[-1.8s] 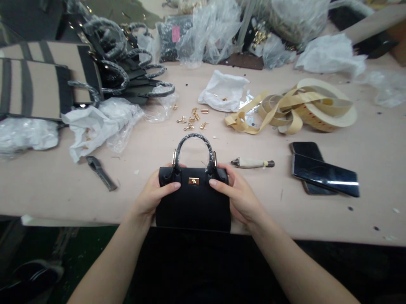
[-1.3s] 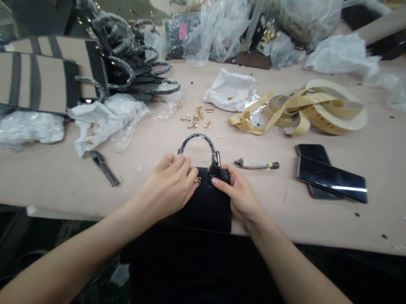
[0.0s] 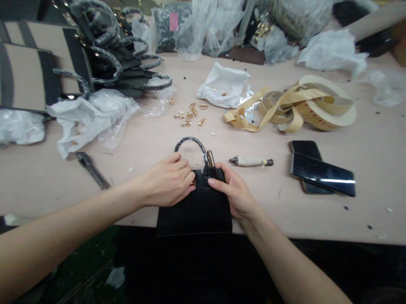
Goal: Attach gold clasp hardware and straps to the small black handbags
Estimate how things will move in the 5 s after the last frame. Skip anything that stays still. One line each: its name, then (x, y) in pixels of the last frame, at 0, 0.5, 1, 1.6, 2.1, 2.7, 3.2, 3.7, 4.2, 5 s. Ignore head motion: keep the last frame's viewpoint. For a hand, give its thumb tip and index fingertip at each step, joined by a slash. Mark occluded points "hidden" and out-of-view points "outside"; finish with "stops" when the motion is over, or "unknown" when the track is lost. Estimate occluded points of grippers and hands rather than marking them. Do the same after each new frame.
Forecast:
black handbag panel with striped lining and handle: (195, 205) (196, 208) (197, 209) (195, 199) (193, 197) (194, 199) (193, 198) (199, 214) (162, 269) (196, 239)
left hand: (196, 186)/(186, 183) (197, 187)/(187, 186) (198, 188)/(188, 187) (175, 168)/(180, 163) (173, 170)/(178, 170) (173, 172)/(181, 170) (173, 169)/(184, 169) (187, 213)/(175, 162) (179, 200)/(142, 169) (205, 197)/(205, 187)
right hand: (207, 180)/(212, 171) (209, 180)/(212, 172) (210, 181)/(213, 172) (214, 177)/(215, 166) (213, 171)/(216, 166) (209, 179)/(211, 166) (207, 175)/(210, 164) (191, 168)/(180, 159) (255, 239)/(198, 205) (229, 196)/(223, 174)

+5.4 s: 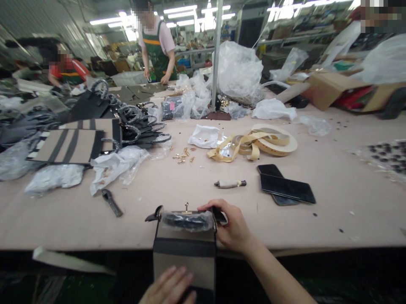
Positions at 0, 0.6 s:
black handbag panel with striped lining and handle: (185, 252) (189, 224)
left hand: (182, 285)/(189, 286) (196, 286)/(211, 281)
right hand: (211, 220)/(204, 209) (203, 195)/(202, 190)

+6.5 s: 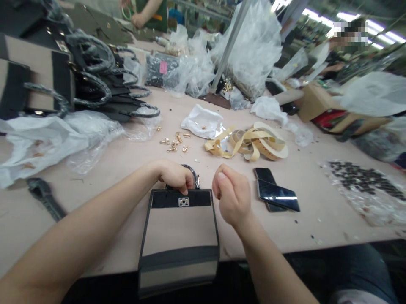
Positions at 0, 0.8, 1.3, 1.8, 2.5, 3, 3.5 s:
black handbag panel with striped lining and handle: (181, 235) outside outside outside (172, 235) (174, 240) (182, 260)
small gold strap loop: hidden hidden hidden hidden (188, 146) (211, 173) (218, 208)
left hand: (187, 200)/(182, 197) outside outside outside/(195, 301) (180, 207)/(179, 200) (194, 204)/(201, 184) (195, 230)/(202, 226)
right hand: (216, 174)/(216, 190) outside outside (183, 267)/(193, 272) (189, 151)/(187, 147) (210, 173)/(211, 173) (221, 208)/(217, 206)

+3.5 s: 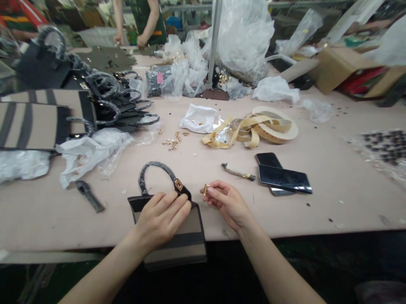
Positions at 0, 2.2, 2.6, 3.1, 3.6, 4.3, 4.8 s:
black handbag panel with striped lining and handle: (173, 230) hidden (181, 202) (181, 213) (184, 216) (192, 225) (191, 226)
small gold strap loop: (206, 191) (184, 172) (205, 200) (180, 180) (188, 188) (192, 198) (191, 198)
right hand: (206, 190)/(207, 190) (189, 165)/(187, 166) (208, 195)/(209, 200) (179, 185)/(178, 174) (186, 194)/(184, 181) (191, 205)/(188, 194) (187, 205)/(183, 198)

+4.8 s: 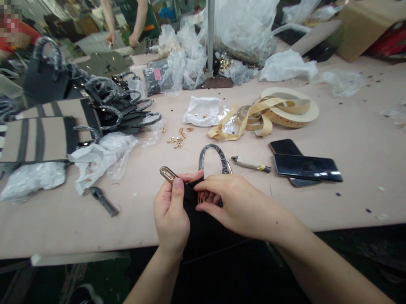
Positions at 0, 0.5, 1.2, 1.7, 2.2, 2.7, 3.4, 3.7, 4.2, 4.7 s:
black handbag panel with striped lining and handle: (204, 230) (204, 226) (204, 223) (200, 231) (194, 269) (195, 271) (198, 267) outside (193, 263) (187, 212)
small gold strap loop: (201, 198) (198, 198) (195, 194) (188, 197) (182, 226) (185, 228) (163, 241) hidden hidden hidden
left hand: (181, 176)/(193, 178) (177, 174)/(189, 180) (178, 170)/(184, 177) (160, 179)/(170, 183) (140, 195)/(148, 214) (144, 197)/(153, 212) (106, 249)/(124, 252) unknown
right hand: (198, 206)/(193, 199) (194, 206)/(191, 196) (196, 200)/(189, 194) (200, 207)/(193, 198) (188, 234)/(172, 218) (191, 238)/(183, 226) outside/(165, 266) outside (220, 222)/(218, 167) (209, 183)/(212, 159)

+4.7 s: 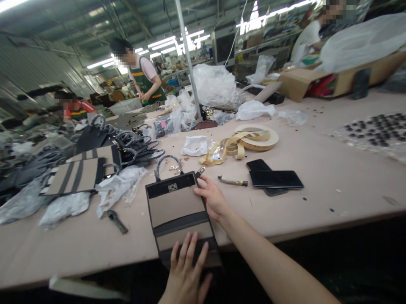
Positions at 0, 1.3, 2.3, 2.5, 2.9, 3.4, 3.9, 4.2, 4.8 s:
left hand: (201, 264)/(207, 244) (191, 194)/(192, 193) (189, 193)/(190, 192) (189, 193)/(190, 192) (188, 193)/(192, 192) (188, 191)/(191, 192) (188, 192)/(191, 192) (188, 191)/(191, 192) (189, 189)/(190, 192)
right hand: (194, 192)/(198, 177) (226, 159)/(227, 159) (190, 190)/(190, 190) (190, 191)/(189, 191) (191, 191)/(189, 190) (190, 190)/(188, 191) (191, 191)/(188, 193) (190, 190)/(189, 190) (190, 190)/(188, 189)

